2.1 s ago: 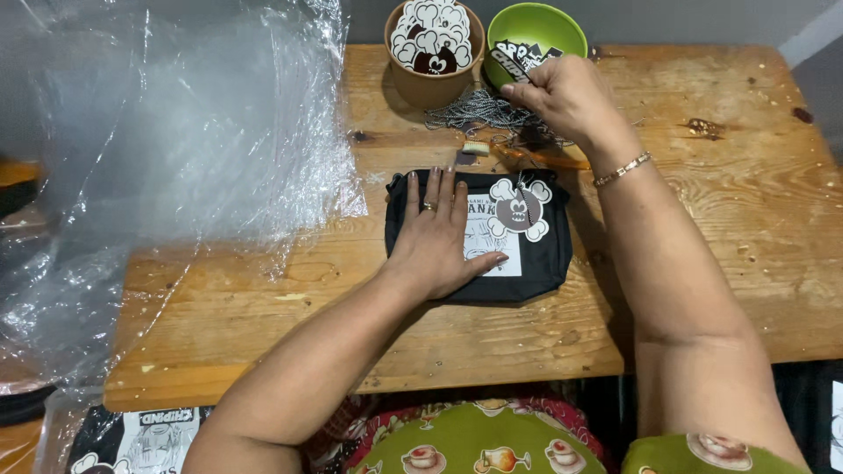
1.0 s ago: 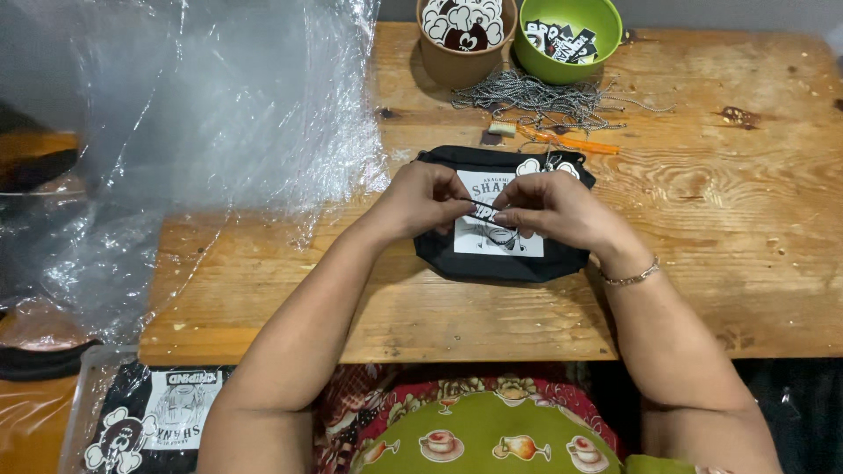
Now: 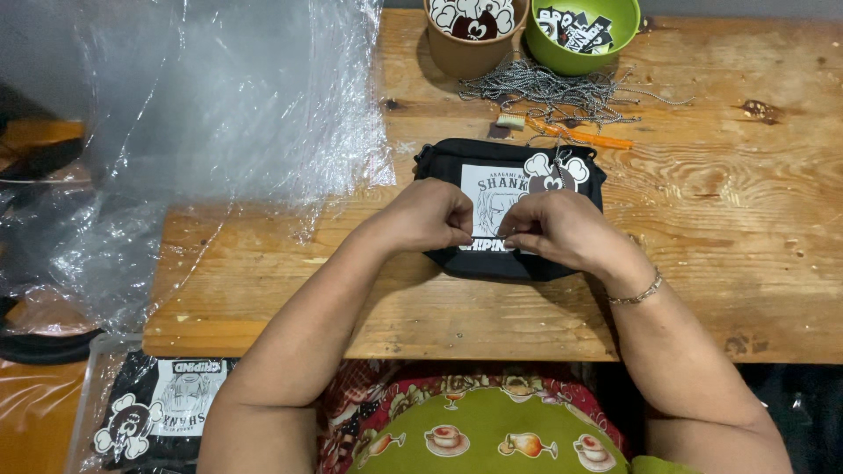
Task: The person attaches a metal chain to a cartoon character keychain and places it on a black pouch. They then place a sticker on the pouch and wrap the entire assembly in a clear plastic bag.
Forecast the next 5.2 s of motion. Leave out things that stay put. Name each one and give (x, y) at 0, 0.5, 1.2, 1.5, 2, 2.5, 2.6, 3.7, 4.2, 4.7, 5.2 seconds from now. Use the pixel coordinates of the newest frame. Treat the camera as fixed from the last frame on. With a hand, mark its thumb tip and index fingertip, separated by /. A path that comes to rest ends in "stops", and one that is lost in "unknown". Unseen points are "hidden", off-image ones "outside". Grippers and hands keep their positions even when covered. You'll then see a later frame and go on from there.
skull-and-crossbones keychain tag: (555, 180) (555, 180) (555, 180) (555, 180) (553, 193) (556, 205) (555, 203) hidden hidden (563, 207) (563, 207)
clear plastic bag: hidden hidden hidden hidden hidden hidden hidden hidden (306, 91) (426, 88) (466, 113)
left hand: (467, 242)/(466, 235) (463, 245)/(466, 234) (474, 240)/(472, 223) (488, 212)/(481, 192) (518, 223)/(481, 168) (525, 233)/(492, 175) (524, 234)/(487, 177) (413, 130)/(396, 104) (339, 121)/(301, 91) (411, 118)/(418, 109) (422, 150)/(423, 148)
right hand: (508, 241)/(510, 234) (508, 244)/(512, 238) (511, 242)/(511, 235) (534, 182)/(535, 177) (556, 174)/(560, 159) (543, 177)/(548, 168) (538, 168)/(541, 161) (525, 188)/(535, 173) (525, 190)/(534, 173) (566, 142)/(558, 140) (571, 152)/(571, 149)

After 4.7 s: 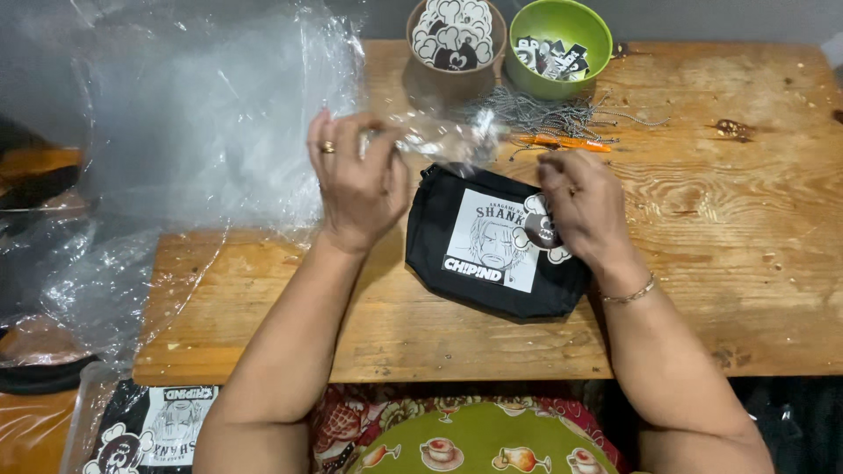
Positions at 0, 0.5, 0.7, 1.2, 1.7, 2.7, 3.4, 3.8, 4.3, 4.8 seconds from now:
black pouch with white printed panel: (498, 242) (498, 242) (498, 242) (498, 242) (499, 241) (498, 275) (491, 277) (517, 260) (593, 198) (617, 210)
CHIPIND logo sticker: (473, 270) (473, 270) (473, 270) (473, 270) (473, 270) (445, 291) (436, 291) (458, 275) (528, 198) (549, 216)
skull-and-crossbones keychain tag: (543, 229) (543, 229) (543, 229) (543, 229) (543, 229) (542, 288) (531, 292) (556, 284) (630, 234) (673, 259)
clear plastic bag: (408, 118) (449, 140) (463, 152) (461, 148) (444, 130) (440, 140) (443, 141) (444, 146) (429, 184) (427, 171)
left hand: (394, 146)/(400, 138) (407, 175)/(409, 173) (406, 162)/(413, 150) (467, 209)/(465, 197) (432, 178)/(430, 170) (440, 180)/(437, 177) (437, 180)/(435, 172) (424, 168)/(428, 152) (488, 230)/(473, 186) (486, 220)/(464, 171)
right hand: (545, 166)/(539, 163) (551, 175)/(551, 172) (521, 207)/(522, 188) (517, 214)/(503, 194) (512, 212)/(510, 175) (498, 248)/(502, 230) (491, 250)/(483, 214) (527, 242)/(521, 200) (626, 181)/(636, 146) (666, 190)/(676, 146)

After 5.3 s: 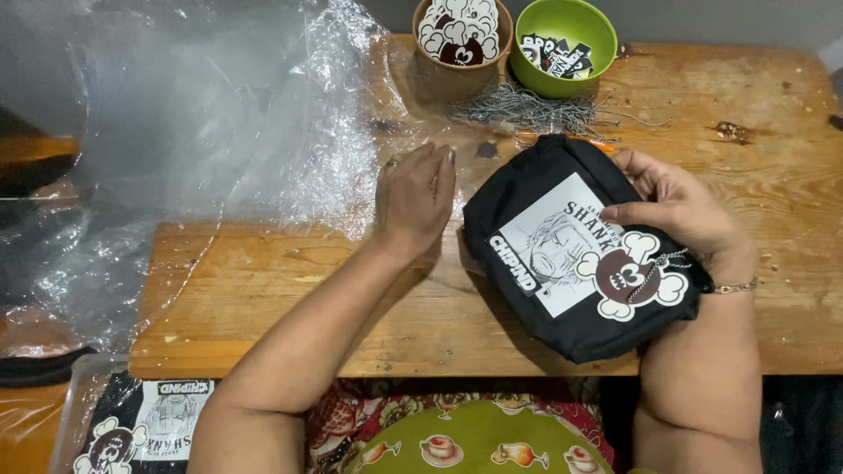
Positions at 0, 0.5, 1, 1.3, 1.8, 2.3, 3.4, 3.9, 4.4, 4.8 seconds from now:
black pouch with white printed panel: (580, 248) (568, 195) (529, 190) (535, 182) (519, 179) (513, 175) (505, 174) (491, 181) (461, 185) (457, 188)
CHIPIND logo sticker: (512, 263) (510, 185) (479, 175) (486, 166) (473, 158) (467, 150) (461, 147) (449, 155) (421, 158) (420, 159)
skull-and-crossbones keychain tag: (630, 276) (599, 227) (550, 225) (557, 222) (536, 217) (525, 215) (513, 211) (493, 218) (478, 220) (475, 222)
clear plastic bag: (415, 158) (418, 179) (415, 180) (416, 180) (409, 178) (407, 174) (406, 172) (405, 170) (397, 165) (397, 165)
left hand: (449, 161)/(452, 149) (499, 210)/(463, 159) (499, 218)/(463, 175) (499, 219)/(467, 182) (497, 223)/(470, 183) (494, 221)/(479, 185) (493, 221)/(459, 176) (501, 218)/(458, 176) (529, 252)/(466, 166) (513, 249)/(461, 160)
right hand: (604, 217)/(605, 187) (602, 177)/(614, 145) (561, 174)/(584, 154) (577, 172)/(593, 143) (558, 175)/(575, 147) (558, 171)/(579, 140) (551, 179)/(563, 143) (540, 198)/(545, 162) (509, 206)/(514, 169) (499, 202)/(506, 175)

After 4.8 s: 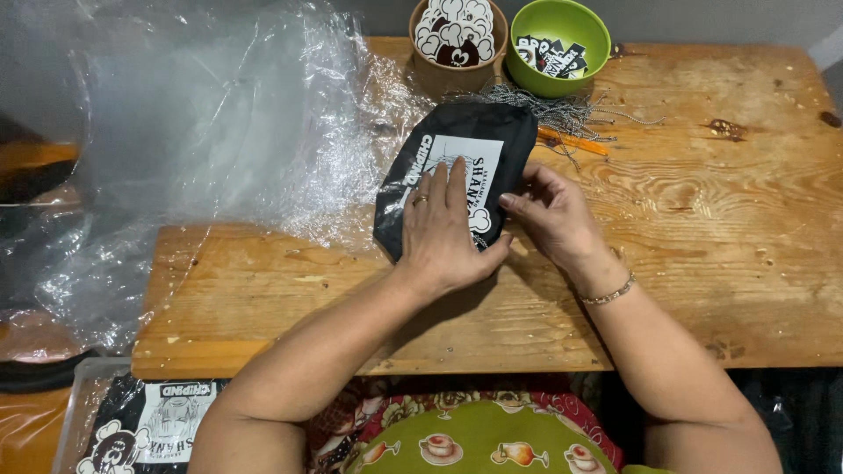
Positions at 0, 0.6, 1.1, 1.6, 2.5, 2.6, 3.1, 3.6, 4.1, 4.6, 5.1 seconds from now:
black pouch with white printed panel: (454, 187) (486, 189) (448, 195) (440, 200) (422, 193) (415, 195) (458, 215) (469, 213) (446, 196) (445, 194) (496, 205)
CHIPIND logo sticker: (418, 159) (443, 151) (412, 157) (406, 168) (388, 165) (381, 167) (423, 182) (417, 171) (411, 161) (414, 162) (431, 170)
skull-and-crossbones keychain tag: (473, 220) (482, 226) (468, 243) hidden hidden hidden (487, 265) (500, 262) (486, 257) (485, 257) (560, 247)
clear plastic bag: (395, 165) (400, 166) (394, 165) (386, 171) (399, 172) (401, 176) (435, 191) (444, 192) (433, 186) (435, 188) (451, 191)
left hand: (510, 246)/(458, 159) (461, 181)/(437, 145) (479, 197)/(429, 156) (503, 228)/(447, 157) (471, 215)/(452, 160) (468, 213)/(455, 160) (494, 194)/(488, 170) (496, 208)/(461, 174) (516, 230)/(485, 185) (508, 223)/(477, 176) (508, 239)/(473, 180)
right hand: (496, 200)/(503, 174) (518, 199)/(525, 167) (488, 211)/(503, 176) (506, 212)/(501, 181) (460, 248)/(475, 244) (462, 255)/(471, 247) (518, 246)/(528, 245) (521, 240)/(522, 228) (508, 235)/(513, 213) (520, 240)/(522, 221) (568, 199)/(564, 191)

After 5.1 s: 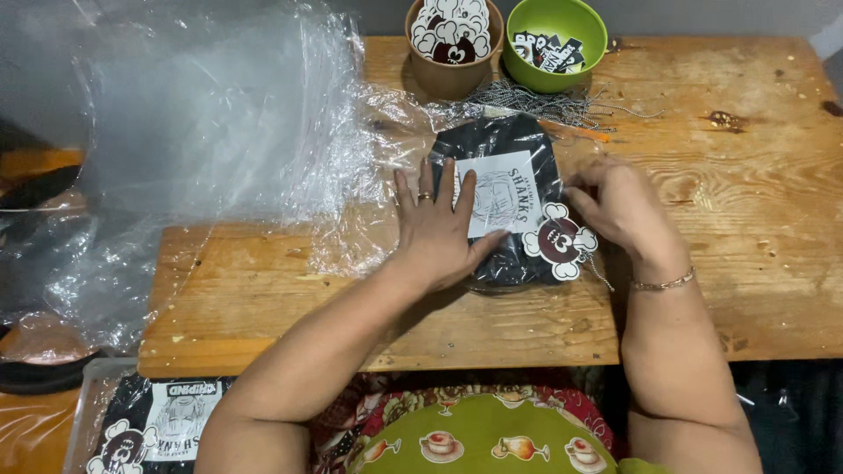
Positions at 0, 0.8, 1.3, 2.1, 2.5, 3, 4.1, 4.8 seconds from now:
black pouch with white printed panel: (495, 200) (499, 196) (492, 192) (443, 191) (441, 192) (432, 192) (451, 177) (423, 173)
CHIPIND logo sticker: (430, 166) (456, 177) (451, 169) (399, 183) (397, 184) (394, 179) (417, 150) (390, 147)
skull-and-crossbones keychain tag: (560, 241) (554, 232) (543, 229) (505, 228) (495, 229) (488, 227) (489, 223) hidden
left hand: (507, 234)/(472, 176) (510, 252)/(469, 182) (524, 275)/(499, 202) (529, 268)/(510, 191) (517, 249)/(487, 180) (526, 250)/(491, 180) stops
right hand: (567, 193)/(564, 185) (562, 192)/(564, 186) (558, 188)/(560, 178) (524, 219)/(512, 189) (531, 244)/(519, 236) (515, 252)/(503, 236) (501, 203)/(511, 189) (493, 195)/(494, 157)

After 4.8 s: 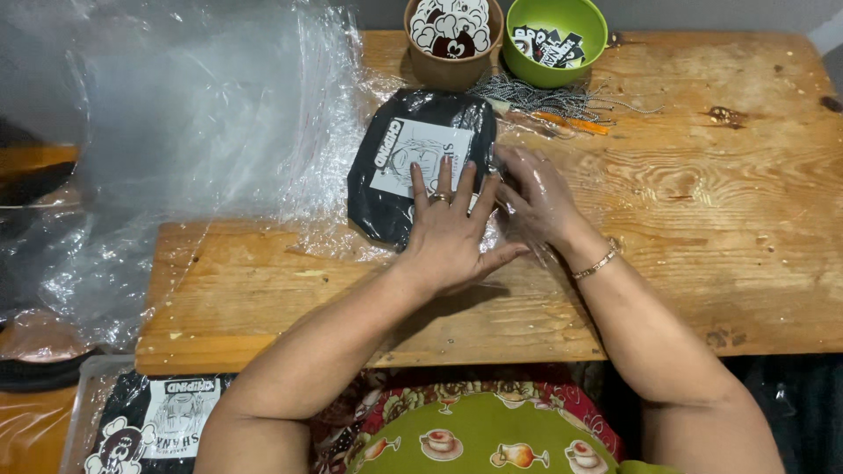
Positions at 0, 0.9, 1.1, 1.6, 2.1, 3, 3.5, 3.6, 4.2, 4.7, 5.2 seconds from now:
black pouch with white printed panel: (421, 170) (402, 170) (398, 170) (395, 171) (397, 170) (409, 169) (401, 170) (399, 170) (413, 171) stops
CHIPIND logo sticker: (389, 144) (365, 148) (364, 148) (361, 148) (361, 148) (376, 148) (366, 146) (365, 147) (380, 147) stops
skull-and-crossbones keychain tag: hidden (411, 215) (408, 215) (403, 214) (401, 213) (416, 210) (407, 208) (406, 208) (431, 204) stops
clear plastic bag: (444, 176) (444, 177) (440, 176) (444, 178) (443, 178) (460, 179) (456, 180) (457, 181) (477, 186) (482, 186) (485, 185)
left hand: (528, 252)/(496, 179) (528, 243)/(492, 177) (526, 242)/(488, 175) (518, 230)/(478, 170) (506, 216)/(476, 180) (514, 234)/(479, 197) (517, 234)/(468, 182) (517, 234)/(469, 183) (531, 264)/(513, 201) (532, 265)/(511, 200) (508, 211)/(505, 180)
right hand: (492, 191)/(493, 153) (484, 196)/(469, 185) (502, 181)/(490, 152) (486, 186)/(476, 173) (486, 194)/(472, 168) (526, 202)/(523, 166) (530, 207)/(522, 166) (531, 208)/(526, 169) (581, 176)/(574, 148) (651, 172)/(645, 144) (534, 202)/(536, 189)

